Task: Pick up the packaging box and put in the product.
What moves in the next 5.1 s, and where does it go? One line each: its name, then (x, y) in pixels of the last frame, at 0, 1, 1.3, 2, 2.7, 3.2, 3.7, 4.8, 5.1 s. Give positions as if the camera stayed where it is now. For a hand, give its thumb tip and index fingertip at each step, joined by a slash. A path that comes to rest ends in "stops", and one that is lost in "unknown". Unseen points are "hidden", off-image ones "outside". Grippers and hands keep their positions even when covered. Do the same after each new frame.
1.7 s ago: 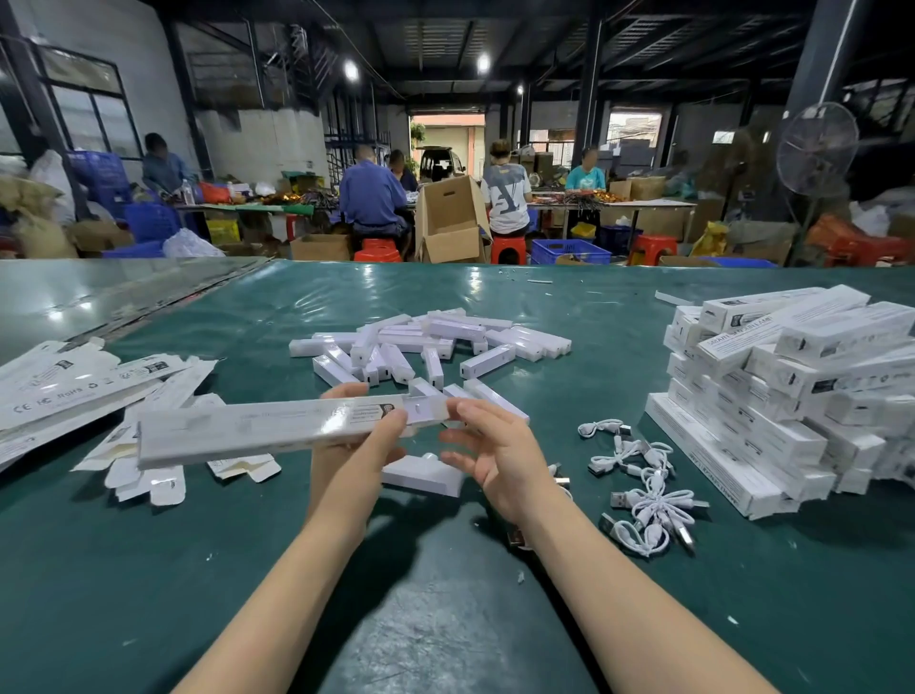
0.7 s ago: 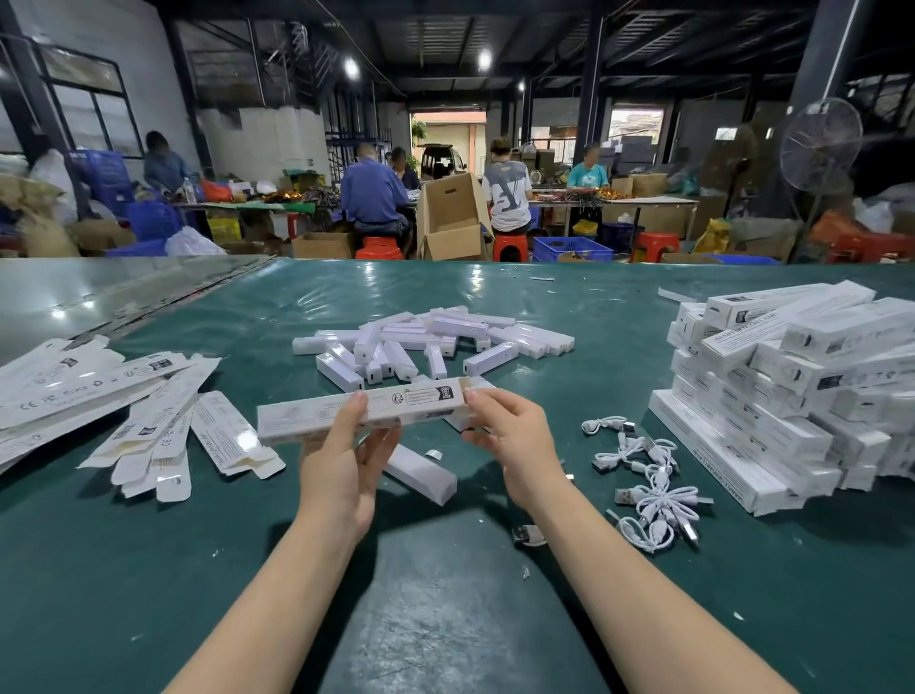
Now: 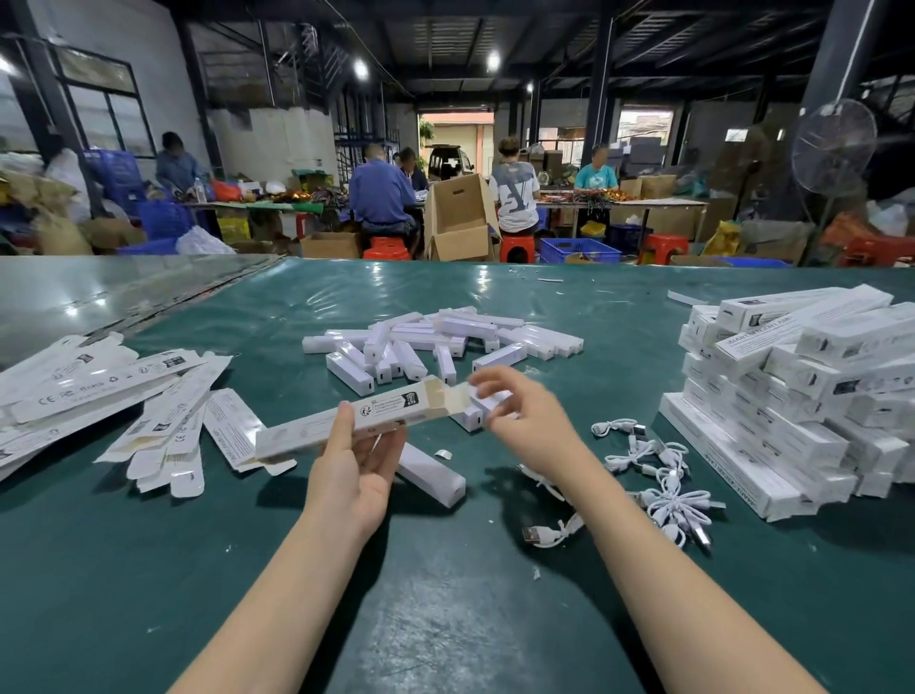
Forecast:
white lamp packaging box: (352, 419) (372, 416) (384, 420) (370, 424) (370, 426) (370, 427) (372, 431) (359, 429) (351, 429)
coiled white USB cable: (543, 479) (516, 401) (498, 397) (475, 413) (477, 408) (501, 384) (474, 385) (456, 415) (449, 418)
left hand: (357, 396)/(370, 405) (379, 397)/(390, 408) (395, 404)/(402, 411) (382, 404)/(386, 411) (378, 405)/(385, 412) (383, 407)/(387, 413) (385, 406)/(390, 413) (388, 410)/(388, 417) (376, 410)/(376, 417)
right hand: (495, 419)/(465, 389) (505, 385)/(529, 381) (467, 406)/(465, 386) (488, 433)/(453, 403) (481, 405)/(459, 391) (493, 387)/(508, 368) (453, 390)/(480, 363) (449, 406)/(459, 411) (453, 417)/(436, 409)

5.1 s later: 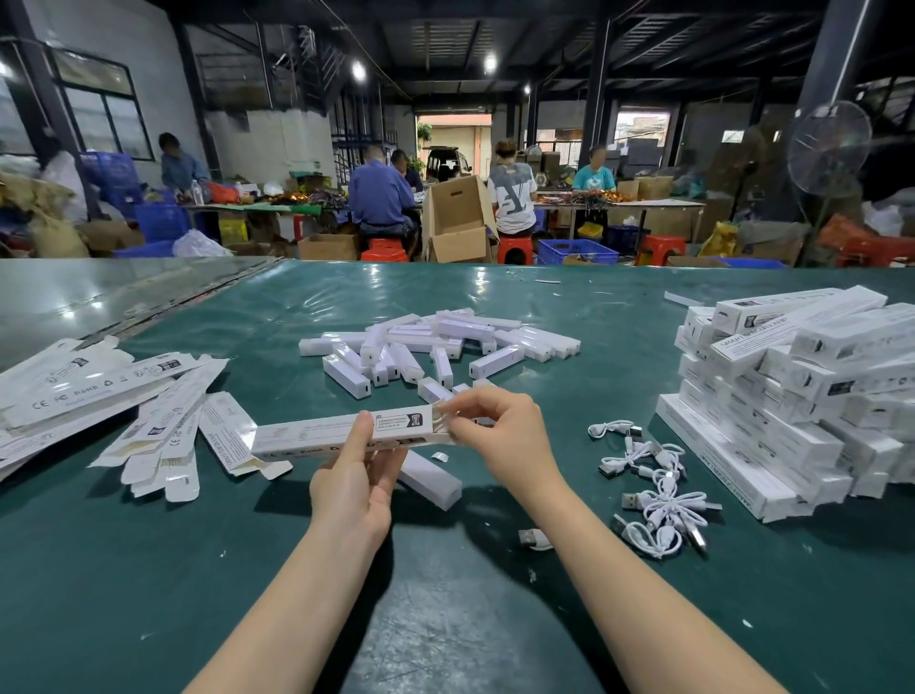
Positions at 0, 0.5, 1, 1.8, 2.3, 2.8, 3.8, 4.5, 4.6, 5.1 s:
white lamp packaging box: (346, 432) (355, 429) (352, 424) (360, 425) (351, 429) (348, 423) (359, 418) (333, 422) (342, 421) (338, 410)
left hand: (372, 412)/(372, 420) (386, 408)/(387, 414) (384, 406)/(379, 410) (403, 411)/(390, 409) (385, 408)/(375, 410) (387, 405)/(371, 396) (398, 402)/(389, 399) (373, 396)/(366, 392) (386, 400)/(378, 397) (372, 398)/(354, 408)
right hand: (448, 419)/(431, 411) (462, 432)/(453, 416) (460, 418)/(454, 409) (463, 413)/(454, 403) (447, 407)/(440, 406) (451, 413)/(442, 408) (460, 407)/(462, 402) (452, 398)/(427, 375) (452, 398)/(431, 376) (422, 420)/(428, 417)

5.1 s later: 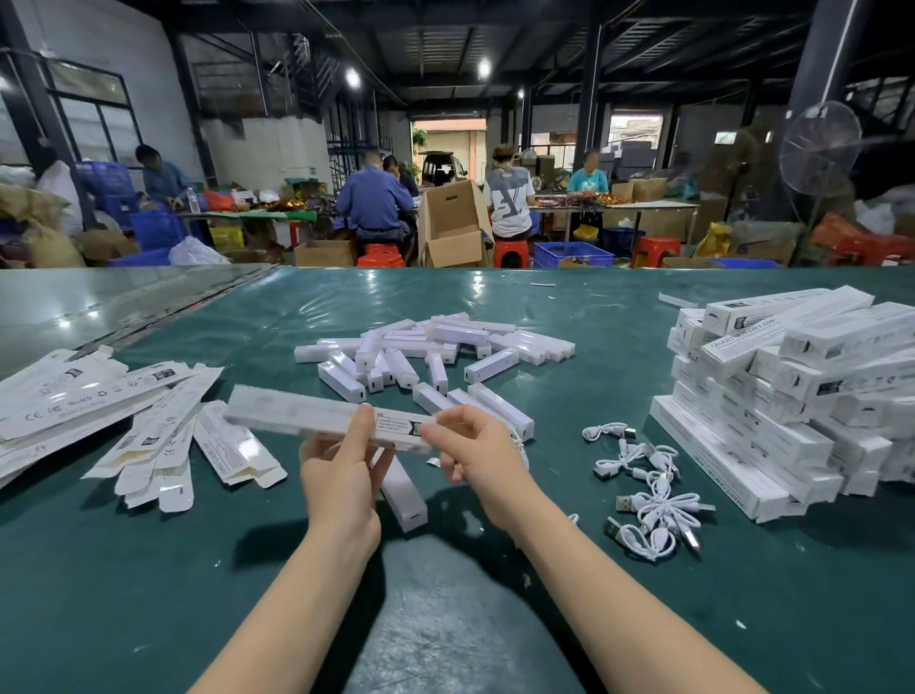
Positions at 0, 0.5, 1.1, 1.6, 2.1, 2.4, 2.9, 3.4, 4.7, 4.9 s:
white lamp packaging box: (332, 418) (658, 255) (793, 299) (612, 406) stops
white lamp packaging box: (234, 444) (234, 444) (234, 444) (234, 444) (256, 445) (283, 433) (486, 417) (515, 403) (526, 412) (529, 413)
left hand: (366, 405)/(349, 415) (344, 409)/(360, 432) (347, 418)/(358, 439) (296, 440)/(290, 424) (306, 471)/(280, 473) (300, 443)/(255, 414) (464, 474)/(453, 448) (433, 442)/(432, 435) (406, 417)/(398, 403) (411, 421)/(425, 412)
right hand: (417, 427)/(423, 424) (646, 305)/(632, 313) (718, 300)/(720, 294) (522, 354)/(528, 340) (467, 449)/(449, 442) (466, 445)/(449, 445) (494, 402)/(468, 395) (500, 407)/(493, 396) (482, 445)/(476, 395) (483, 446)/(484, 396)

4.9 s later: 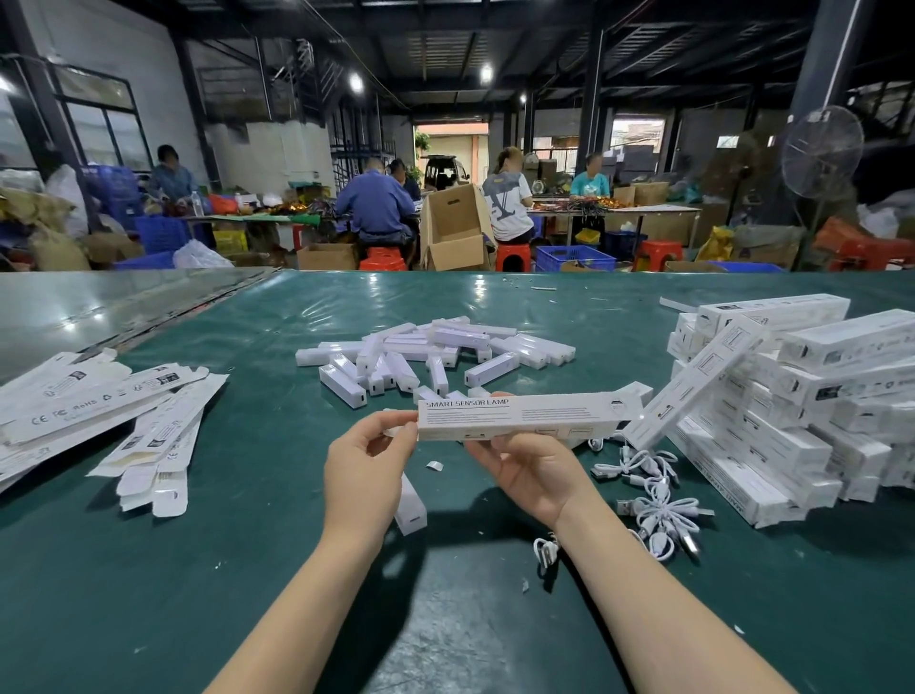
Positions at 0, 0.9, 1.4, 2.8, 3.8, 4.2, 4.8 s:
white lamp packaging box: (526, 415) (516, 417) (508, 407) (490, 421) (383, 438) (376, 431) (309, 434)
white rectangular sensor lamp: (472, 415) (472, 415) (472, 415) (472, 415) (472, 415) (472, 415) (482, 434)
left hand: (411, 423)/(424, 414) (403, 416)/(407, 418) (407, 403)/(415, 383) (377, 408)/(383, 403) (369, 404)/(341, 412) (435, 432)/(427, 433) (329, 397)/(340, 413)
right hand: (483, 449)/(484, 399) (486, 447)/(484, 396) (467, 438)/(468, 399) (451, 416)/(445, 399) (500, 425)/(498, 428) (488, 438)/(498, 430) (498, 389)/(488, 399)

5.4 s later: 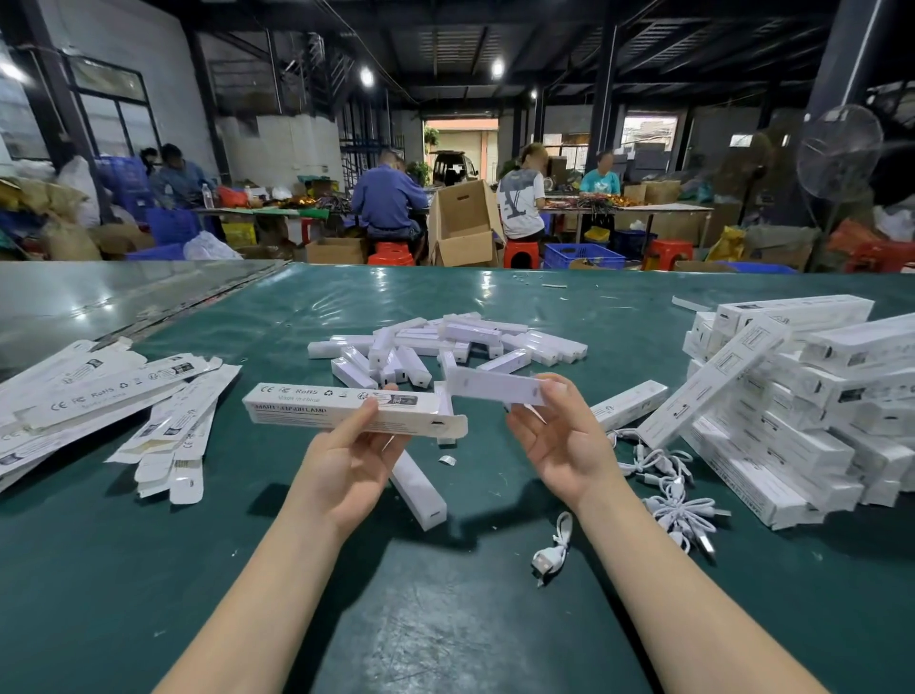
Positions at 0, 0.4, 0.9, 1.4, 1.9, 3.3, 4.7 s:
white lamp packaging box: (350, 409) (353, 409) (349, 417) (356, 425) (370, 417) (357, 401) (354, 434)
coiled white USB cable: hidden hidden (563, 468) (561, 484) (511, 474) (467, 416) hidden
white rectangular sensor lamp: (497, 386) (481, 408) hidden hidden hidden hidden hidden
left hand: (377, 396)/(394, 386) (369, 389)/(380, 386) (390, 397)/(400, 399) (375, 398)/(382, 405) (377, 392)/(394, 399) (406, 407)/(403, 385) (431, 435)/(433, 416)
right hand: (533, 384)/(538, 383) (502, 397)/(502, 387) (426, 425)/(401, 423) (585, 486)/(557, 471) (530, 469)/(508, 474) (452, 426)/(457, 416) (461, 420)/(453, 415)

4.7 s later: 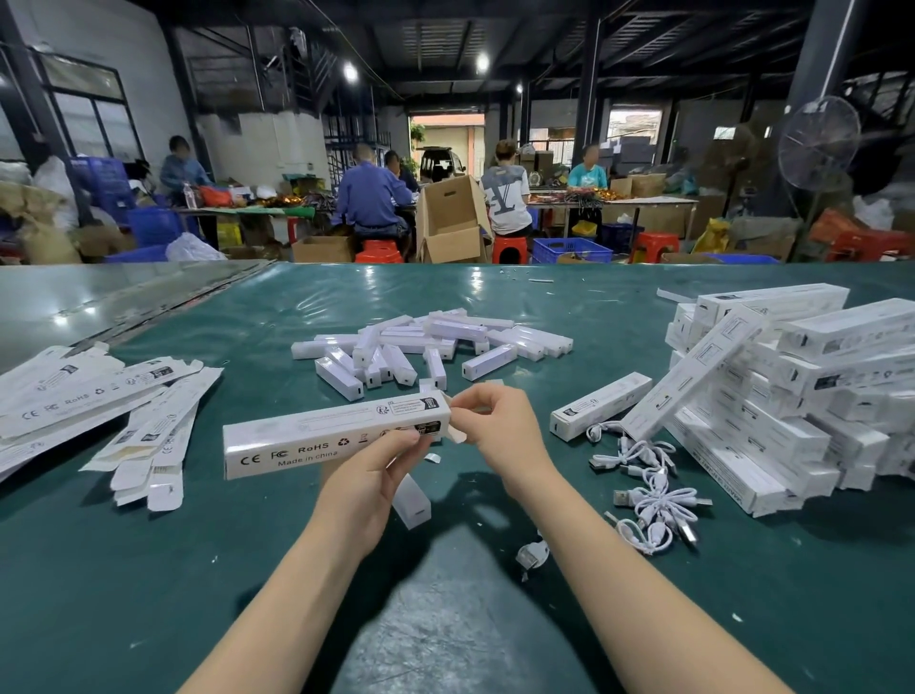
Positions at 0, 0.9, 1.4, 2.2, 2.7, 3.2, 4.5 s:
white lamp packaging box: (336, 434) (323, 432) (342, 439) (364, 423) (610, 394) (570, 364) (570, 364)
white lamp packaging box: (693, 373) (693, 373) (693, 373) (693, 373) (693, 373) (699, 371) (628, 352)
left hand: (415, 433)/(416, 413) (410, 427)/(415, 409) (434, 436)/(399, 414) (446, 461)/(442, 428) (419, 418)/(411, 409) (427, 433)/(423, 421) (422, 444)/(425, 436)
right hand: (445, 416)/(437, 412) (434, 382)/(430, 386) (449, 383)/(454, 400) (428, 439)/(416, 437) (579, 391)/(597, 405) (587, 382)/(600, 367) (576, 401)/(587, 388)

